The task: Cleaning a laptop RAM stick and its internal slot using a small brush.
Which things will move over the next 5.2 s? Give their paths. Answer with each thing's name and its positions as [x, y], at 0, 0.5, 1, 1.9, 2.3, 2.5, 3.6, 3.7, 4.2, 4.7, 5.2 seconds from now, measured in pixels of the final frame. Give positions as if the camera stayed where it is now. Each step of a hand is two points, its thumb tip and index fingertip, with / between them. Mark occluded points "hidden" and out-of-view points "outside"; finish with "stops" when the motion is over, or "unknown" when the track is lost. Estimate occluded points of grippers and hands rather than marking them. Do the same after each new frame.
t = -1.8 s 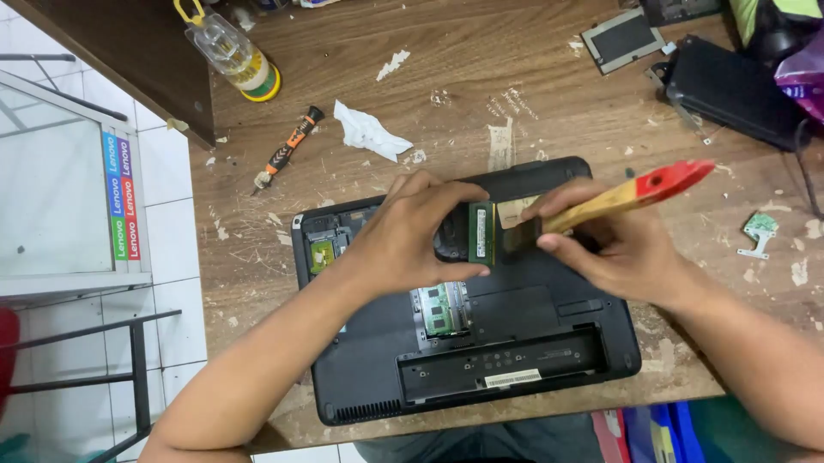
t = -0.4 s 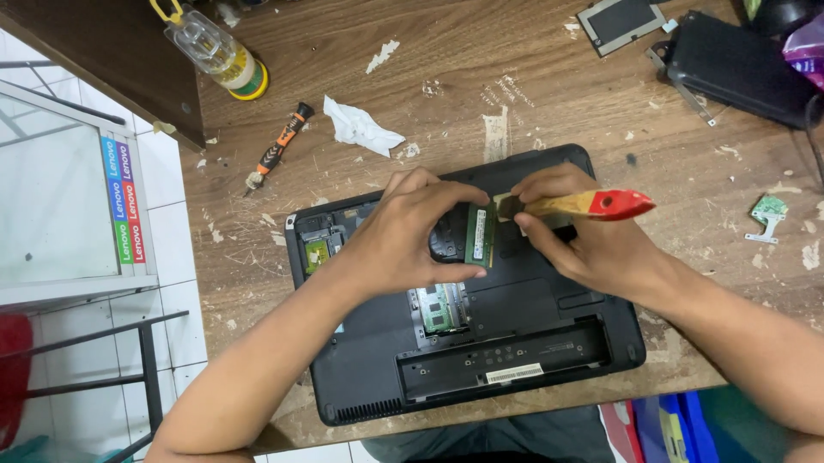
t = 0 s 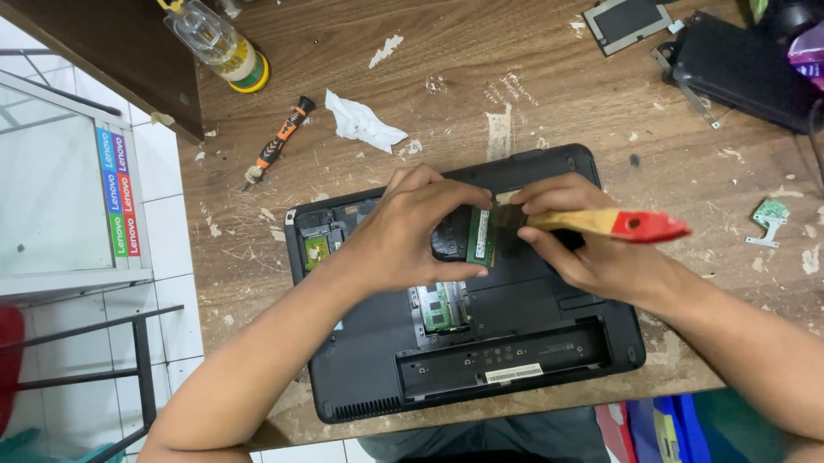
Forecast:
small brush with red-tipped wooden handle: [590, 221] [581, 236] [566, 252] [568, 265] [567, 279] [578, 277] [579, 245] [572, 265] [572, 266] [576, 236] [578, 262]
left hand: [486, 272]/[488, 206] [487, 273]/[482, 219] [486, 273]/[482, 222] [485, 273]/[481, 222] [484, 272]/[481, 222] [484, 273]/[482, 223] [485, 273]/[481, 223] [483, 274]/[480, 223] [484, 273]/[480, 224] [484, 275]/[488, 199] [483, 275]/[487, 199]
right hand: [521, 228]/[521, 202] [510, 242]/[511, 219] [505, 259]/[504, 242] [509, 271]/[502, 258] [505, 280]/[496, 271] [511, 278]/[503, 265] [515, 241]/[505, 224] [506, 265]/[499, 253] [506, 270]/[497, 262] [511, 235]/[504, 224] [508, 266]/[500, 256]

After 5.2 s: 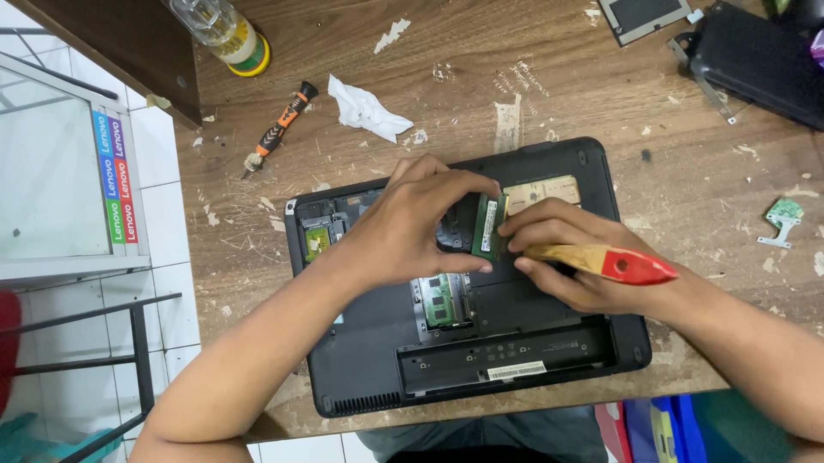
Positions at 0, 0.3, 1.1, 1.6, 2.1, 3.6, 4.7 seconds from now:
small brush with red-tipped wooden handle: [588, 258] [584, 259] [599, 229] [601, 211] [601, 210] [606, 259] [598, 233]
right hand: [515, 261]/[507, 251] [516, 261]/[506, 254] [530, 217]/[520, 202] [535, 201]/[524, 186] [538, 198]/[529, 193] [525, 259]/[510, 256] [529, 236]/[525, 228]

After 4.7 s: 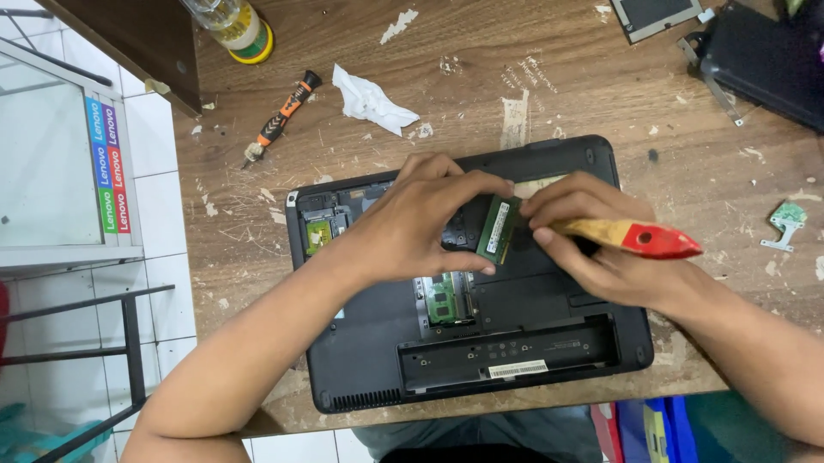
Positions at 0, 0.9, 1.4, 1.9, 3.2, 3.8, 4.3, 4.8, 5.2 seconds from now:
small brush with red-tipped wooden handle: [606, 231] [631, 188] [628, 194] [628, 195] [621, 205] [627, 205] [655, 215] [608, 243] [610, 217]
left hand: [493, 281]/[509, 196] [491, 282]/[509, 195] [492, 272]/[517, 204] [498, 261]/[515, 193] [491, 241]/[510, 196] [490, 239]/[508, 198] [484, 242]/[506, 212] [490, 234]/[507, 213] [490, 234]/[507, 213]
right hand: [537, 233]/[532, 225] [561, 181]/[564, 179] [556, 186]/[558, 182] [555, 190]/[556, 184] [556, 211]/[554, 202] [559, 213]/[558, 206] [577, 227]/[569, 216] [545, 254]/[535, 242] [545, 228]/[544, 216]

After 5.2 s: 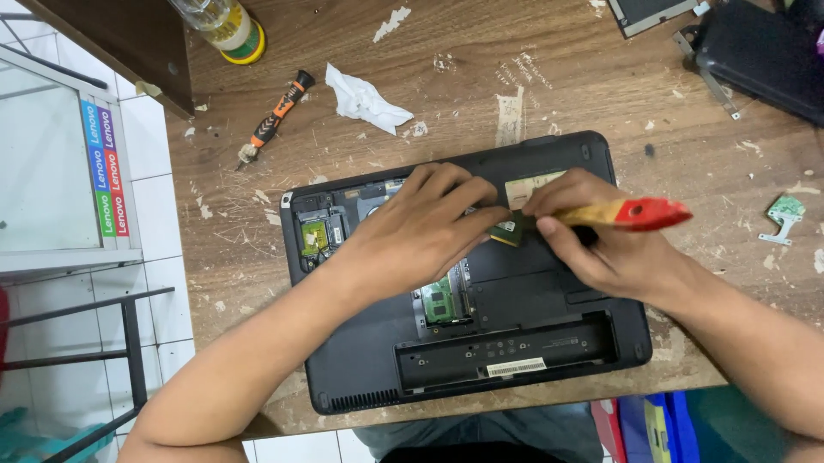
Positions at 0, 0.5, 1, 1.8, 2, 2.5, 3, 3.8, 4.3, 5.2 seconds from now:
small brush with red-tipped wooden handle: [605, 215] [600, 236] [596, 223] [600, 230] [597, 268] [636, 196] [611, 240] [616, 251] [626, 208] [616, 235]
left hand: [485, 234]/[502, 212] [485, 237]/[502, 215] [485, 236]/[501, 217] [487, 234]/[502, 218] [484, 235]/[501, 221] [468, 231]/[507, 220] [510, 274]/[482, 156] [507, 266]/[490, 168] [510, 268]/[495, 173] [500, 256]/[500, 174]
right hand: [540, 227]/[539, 215] [535, 249]/[534, 237] [537, 229]/[536, 217] [537, 224]/[538, 218] [535, 274]/[532, 266] [568, 194]/[567, 191] [543, 241]/[538, 235] [545, 263]/[534, 257] [556, 218]/[550, 215] [546, 251]/[533, 245]

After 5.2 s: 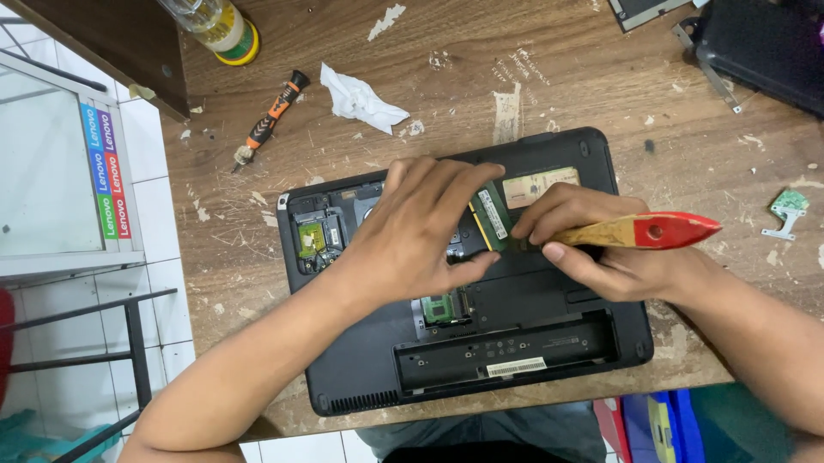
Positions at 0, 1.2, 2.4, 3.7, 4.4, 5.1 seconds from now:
small brush with red-tipped wooden handle: [615, 233] [636, 230] [608, 252] [603, 268] [595, 267] [608, 265]
left hand: [498, 255]/[497, 173] [485, 264]/[501, 176] [486, 264]/[502, 181] [483, 262]/[502, 189] stops
right hand: [545, 250]/[531, 243] [554, 246]/[549, 226] [534, 265]/[523, 253] [529, 271]/[522, 259] [532, 267]/[535, 265] [534, 272]/[527, 254]

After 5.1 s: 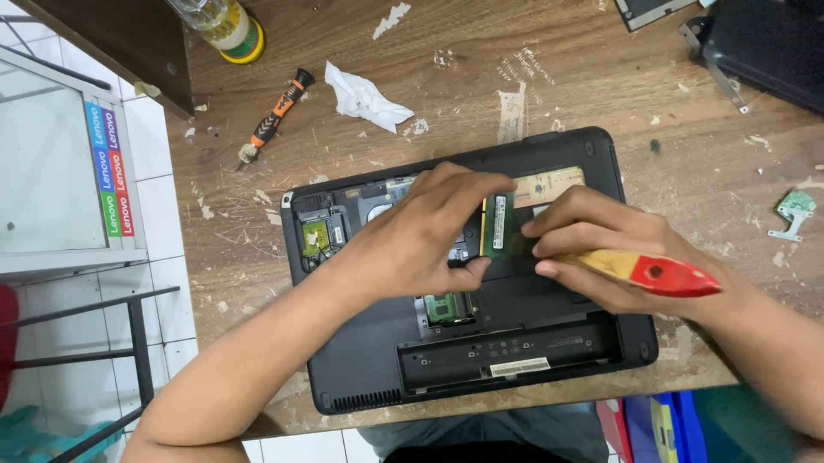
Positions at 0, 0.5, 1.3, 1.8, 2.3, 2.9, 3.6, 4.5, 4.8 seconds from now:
small brush with red-tipped wooden handle: [615, 265] [609, 247] [634, 221] [617, 224] [614, 241] [613, 261] [604, 274] [611, 283] [605, 289]
right hand: [540, 271]/[534, 253] [542, 250]/[532, 239] [554, 218]/[553, 206] [548, 225]/[536, 220] [538, 246]/[528, 237] [538, 272]/[529, 258] [534, 278]/[527, 263] [546, 282]/[538, 270] [544, 282]/[539, 272]

